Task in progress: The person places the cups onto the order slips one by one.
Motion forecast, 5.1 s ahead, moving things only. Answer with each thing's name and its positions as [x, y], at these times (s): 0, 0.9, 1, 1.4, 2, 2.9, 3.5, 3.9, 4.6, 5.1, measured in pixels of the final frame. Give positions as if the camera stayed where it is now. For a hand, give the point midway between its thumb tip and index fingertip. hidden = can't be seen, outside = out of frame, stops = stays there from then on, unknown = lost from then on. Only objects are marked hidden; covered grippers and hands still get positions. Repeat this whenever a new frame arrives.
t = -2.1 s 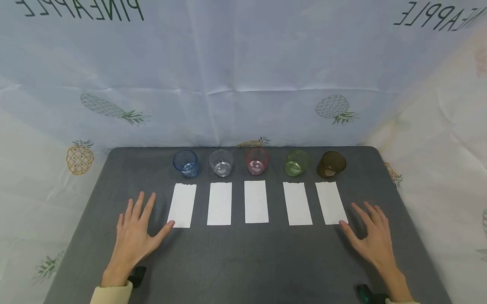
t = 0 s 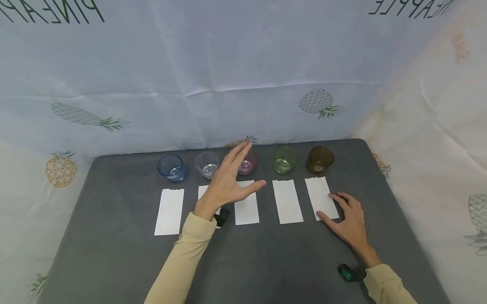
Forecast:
amber glass cup: [320, 160] [320, 160] [320, 160] [320, 160] [320, 160] [322, 158] [327, 157] [332, 157] [336, 167] [334, 178]
left hand: [257, 163] [318, 152] [320, 151] [326, 153] [325, 156] [323, 156] [329, 156] [336, 156] [338, 166] [337, 178]

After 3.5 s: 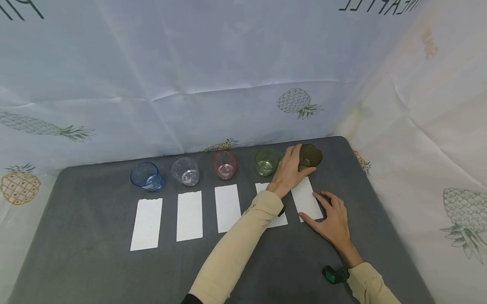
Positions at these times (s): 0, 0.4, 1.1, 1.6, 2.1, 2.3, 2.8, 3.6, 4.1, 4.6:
amber glass cup: [309, 157] [314, 157] [318, 167] [316, 179] [315, 187] [315, 190] stops
left hand: [310, 156] [316, 156] [319, 167] [317, 179] [316, 188] [316, 190] [315, 192] [317, 191] stops

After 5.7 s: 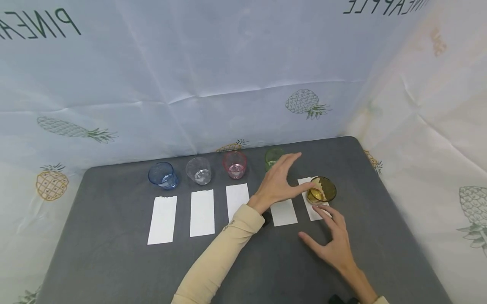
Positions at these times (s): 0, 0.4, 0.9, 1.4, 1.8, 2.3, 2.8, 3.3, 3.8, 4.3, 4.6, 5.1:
green glass cup: [275, 159] [275, 159] [275, 159] [275, 159] [275, 159] [277, 160] [277, 160] [279, 158] [283, 164] [283, 174] [284, 179] [285, 189]
left hand: [309, 169] [291, 160] [284, 159] [281, 160] [280, 159] [278, 158] [279, 157] [282, 157] [285, 164] [285, 174] [287, 180] [289, 189]
right hand: [308, 223] [291, 217] [281, 212] stops

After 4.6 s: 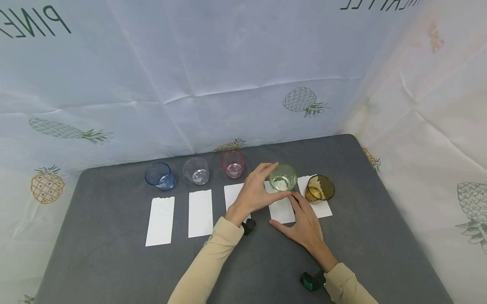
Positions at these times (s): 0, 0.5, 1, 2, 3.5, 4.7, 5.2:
green glass cup: [282, 178] [284, 188] [283, 191] stops
left hand: [285, 179] [287, 188] [286, 193] [286, 194] [285, 194] [243, 173] [233, 162]
right hand: [280, 210] [279, 209] [279, 208] [280, 208] [286, 226] [253, 224] [240, 215]

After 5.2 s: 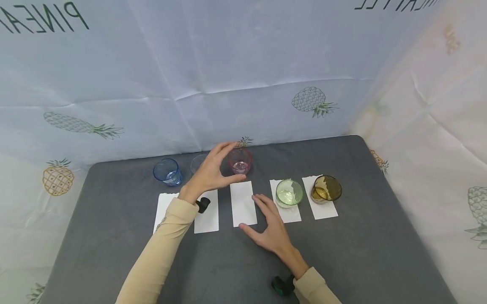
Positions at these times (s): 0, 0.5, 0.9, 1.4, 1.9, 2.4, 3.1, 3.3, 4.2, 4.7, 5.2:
pink glass cup: [240, 161] [240, 161] [240, 161] [240, 161] [240, 161] [240, 161] [240, 160] [240, 160] [242, 164] [243, 169] [243, 174]
left hand: [241, 160] [241, 156] [240, 157] [241, 160] [242, 161] [242, 160] [242, 159] [242, 158] [243, 163] [245, 169] [244, 174]

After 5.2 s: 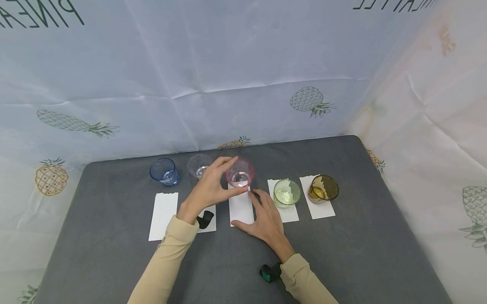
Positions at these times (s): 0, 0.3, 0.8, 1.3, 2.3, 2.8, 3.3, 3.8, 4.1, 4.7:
pink glass cup: [240, 174] [239, 179] [238, 187] [238, 192] [238, 195] stops
left hand: [242, 174] [241, 179] [241, 187] [241, 193] [241, 195] [241, 196] [241, 196] [241, 196] [241, 196] [235, 194]

